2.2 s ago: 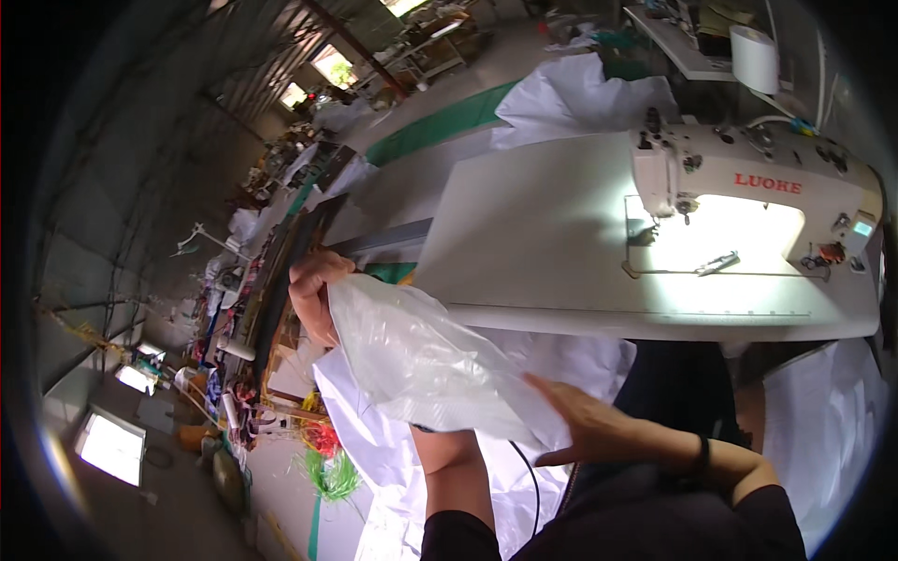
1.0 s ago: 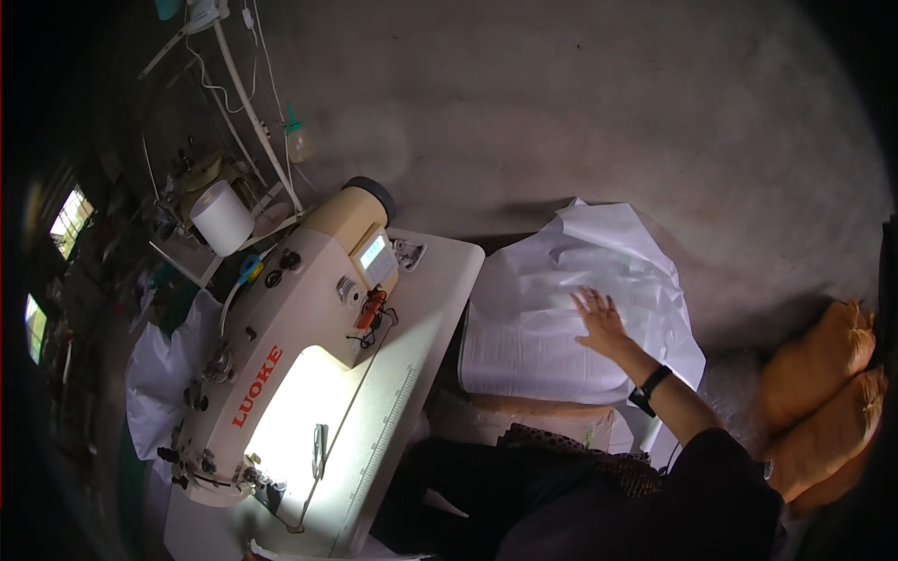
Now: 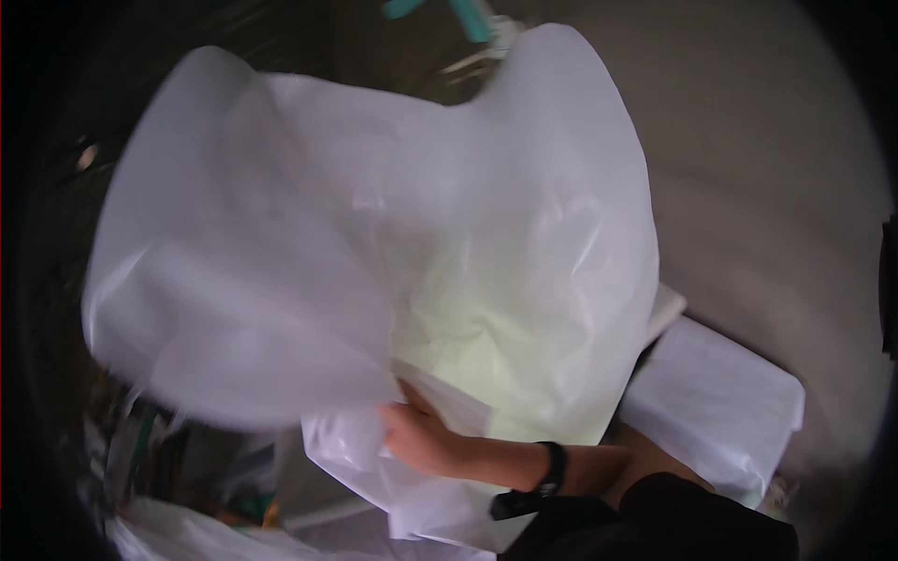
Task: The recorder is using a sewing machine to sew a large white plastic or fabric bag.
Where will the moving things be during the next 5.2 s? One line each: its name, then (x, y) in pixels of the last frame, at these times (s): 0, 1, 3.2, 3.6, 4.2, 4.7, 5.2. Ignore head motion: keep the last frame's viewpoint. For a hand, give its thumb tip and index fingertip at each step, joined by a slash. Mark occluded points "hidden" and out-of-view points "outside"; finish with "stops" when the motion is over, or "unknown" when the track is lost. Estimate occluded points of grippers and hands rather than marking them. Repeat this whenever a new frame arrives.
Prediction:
large white woven bag sheet: (407, 266) (350, 493) (407, 501) (410, 503) (414, 489) (418, 483) (402, 499)
translucent plastic liner bag: (210, 536) (355, 520) (459, 470) (456, 467) (458, 462) (445, 468) (448, 471)
left hand: (341, 433)/(337, 425) (316, 473)/(314, 468) (423, 410)/(420, 412) (420, 410)/(417, 410) (418, 422)/(416, 418) (406, 423)/(403, 418) (408, 428)/(407, 426)
right hand: (358, 437)/(352, 413) (393, 464)/(378, 434) (522, 505)/(527, 492) (501, 497)/(505, 489) (516, 494)/(515, 480) (486, 483)/(490, 481) (482, 482)/(498, 487)

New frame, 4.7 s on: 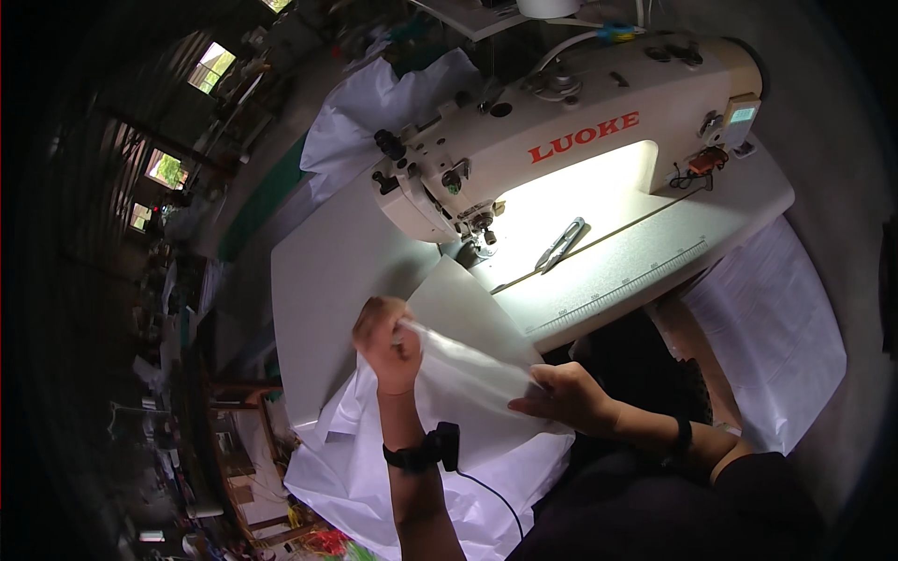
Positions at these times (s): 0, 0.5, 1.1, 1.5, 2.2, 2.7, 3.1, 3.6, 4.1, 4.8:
large white woven bag sheet: (421, 456) (407, 441) (425, 406) (425, 406) (388, 443) (395, 447) (409, 440) (416, 441) (420, 450) (423, 464)
translucent plastic liner bag: (463, 386) (469, 369) (394, 424) (406, 414) (468, 376) (480, 366) (528, 351) (512, 357) (537, 359) (514, 378)
left hand: (409, 319)/(404, 313) (419, 302)/(417, 298) (315, 400)/(315, 383) (316, 378)/(317, 358) (427, 291)/(420, 287) (431, 293)/(424, 291) (500, 274)/(489, 272) (476, 290)/(471, 292) (505, 275)/(502, 274) (506, 299)/(518, 284)
right hand: (515, 407)/(521, 398) (510, 392)/(530, 396) (513, 509)/(507, 498) (507, 476)/(520, 468) (487, 447)/(514, 432) (537, 390)/(554, 380) (561, 391)/(558, 388) (551, 380)/(561, 380) (561, 377)/(563, 384) (559, 376)/(550, 333)

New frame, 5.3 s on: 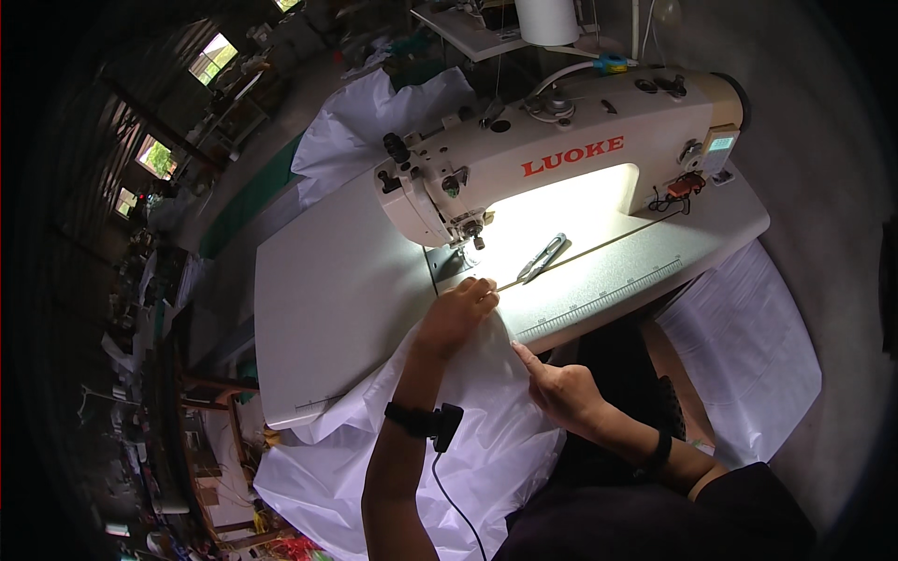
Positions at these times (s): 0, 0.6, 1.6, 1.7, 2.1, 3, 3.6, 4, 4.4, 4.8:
large white woven bag sheet: (414, 456) (417, 460) (397, 451) (388, 445) (385, 444) (398, 421) (392, 418) (397, 427) (408, 424) (400, 426)
translucent plastic liner bag: (484, 386) (485, 390) (485, 396) (481, 388) (478, 378) (479, 366) (481, 375) (476, 388) (463, 398) (456, 411)
left hand: (487, 308)/(493, 299) (480, 306)/(486, 295) (488, 323)/(474, 293) (482, 312)/(470, 283) (477, 293)/(469, 269) (477, 291)/(475, 272) (478, 299)/(479, 282) (485, 326)/(473, 303) (468, 470)/(462, 464) (444, 496)/(419, 483)
right hand: (537, 384)/(520, 343) (540, 377)/(523, 349) (508, 348)/(497, 323) (502, 335)/(493, 313) (497, 312)/(491, 301) (496, 271)/(502, 276) (492, 232)/(497, 247) (537, 326)/(546, 325) (557, 417)/(552, 403) (495, 455)/(486, 439)

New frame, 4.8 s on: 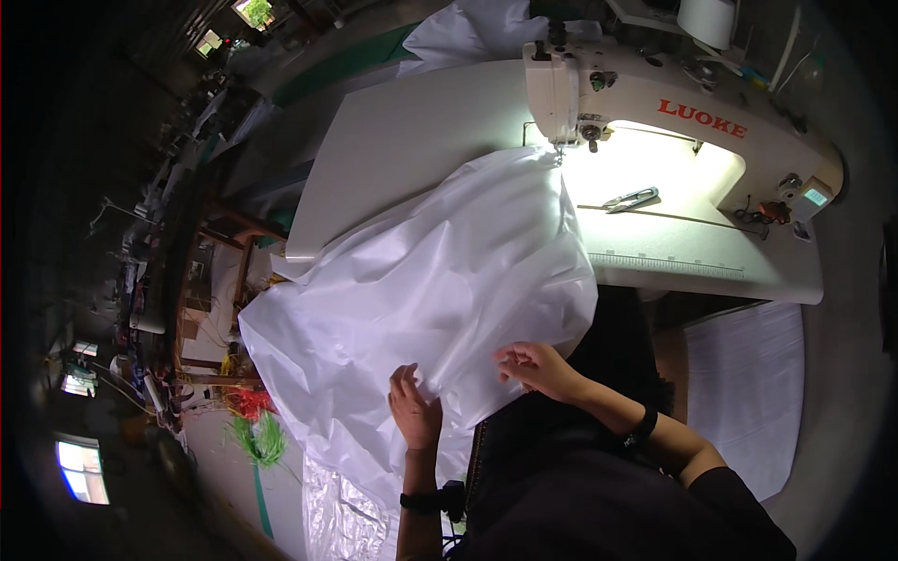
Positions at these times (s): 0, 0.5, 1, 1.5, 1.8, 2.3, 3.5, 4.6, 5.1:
large white woven bag sheet: (421, 302) (411, 320) (398, 310) (390, 308) (393, 310) (391, 309) (421, 339) (422, 345) (423, 313)
translucent plastic liner bag: (484, 309) (485, 332) (504, 357) (473, 338) (474, 348) (463, 355) (479, 346) (488, 341) (500, 310)
left hand: (428, 392)/(413, 367) (432, 411)/(433, 409) (442, 334)/(403, 328) (380, 333)/(379, 304) (388, 301)/(363, 284) (366, 364)/(372, 344) (464, 455)/(462, 451) (489, 478)/(502, 465) (532, 464)/(531, 463)
right hand: (504, 367)/(500, 350) (503, 392)/(502, 387) (531, 410)/(523, 404) (542, 411)/(546, 414) (561, 410)/(564, 411) (555, 402)/(549, 395) (501, 500)/(484, 477) (503, 504)/(505, 500) (545, 301)/(546, 283)

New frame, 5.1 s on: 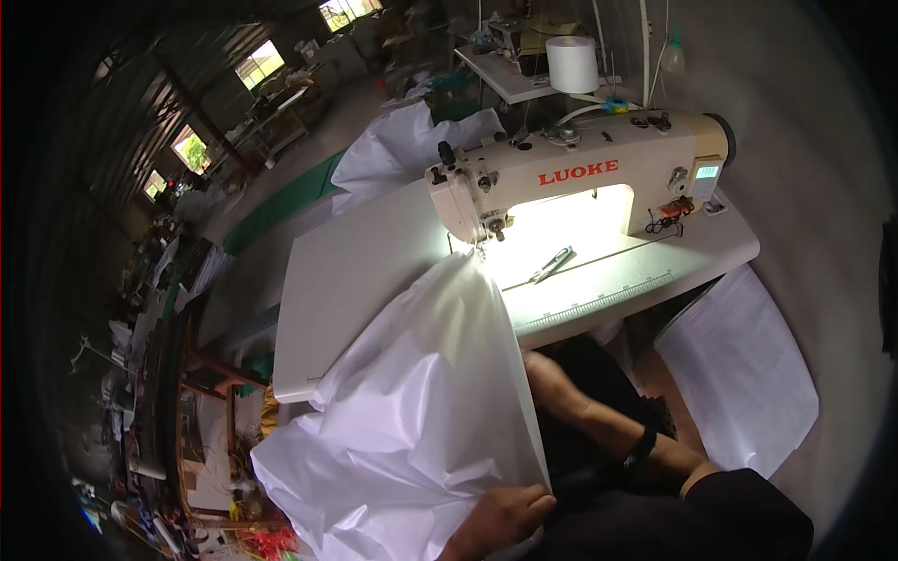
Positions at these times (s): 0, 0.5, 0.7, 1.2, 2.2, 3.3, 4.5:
large white woven bag sheet: (407, 414) (404, 393) (399, 388) (413, 380) (413, 400) (435, 406) (430, 419)
translucent plastic liner bag: (470, 393) (461, 374) (456, 355) (453, 328) (450, 373) (480, 413) (492, 403)
left hand: (545, 507)/(544, 506) (515, 441)/(513, 442) (509, 393)/(510, 396) (487, 368)/(486, 354) (440, 457)/(439, 447) (489, 518)/(492, 510) (532, 503)/(532, 499)
right hand: (507, 374)/(505, 360) (518, 357)/(513, 326) (511, 337)/(506, 313) (502, 302)/(506, 287) (510, 429)/(506, 410) (559, 502)/(555, 496) (591, 511)/(607, 503)

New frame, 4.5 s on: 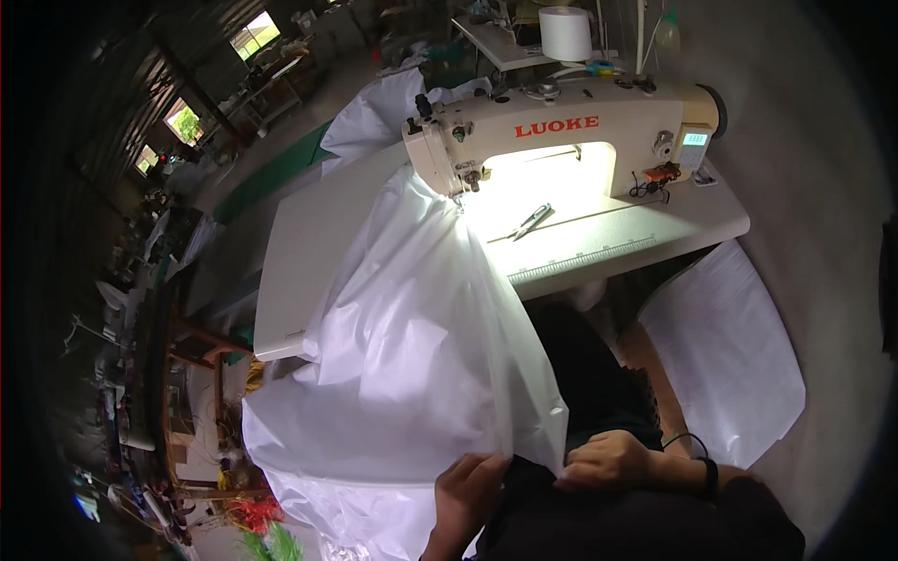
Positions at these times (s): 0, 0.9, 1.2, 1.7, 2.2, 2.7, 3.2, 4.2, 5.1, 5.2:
large white woven bag sheet: (400, 372) (383, 349) (380, 340) (365, 332) (369, 336) (376, 320) (381, 327) (368, 334) (424, 370) (429, 366)
translucent plastic liner bag: (463, 358) (433, 328) (430, 321) (414, 282) (412, 277) (416, 274) (414, 273) (406, 292) (466, 326) (467, 323)
left hand: (502, 465)/(501, 461) (507, 460)/(510, 456) (489, 425)/(491, 418) (475, 325)/(482, 319) (496, 328)/(502, 320) (489, 330)/(495, 324) (478, 330)/(477, 329) (436, 405)/(434, 399) (430, 276)/(424, 256) (426, 269)/(421, 254)
right hand: (564, 479)/(581, 471) (487, 333)/(488, 309) (489, 301)/(487, 275) (475, 254)/(478, 246) (494, 279)/(492, 257) (712, 91)/(717, 89) (725, 182)/(725, 178) (640, 218)/(636, 197) (536, 299)/(534, 271) (517, 278)/(516, 251)

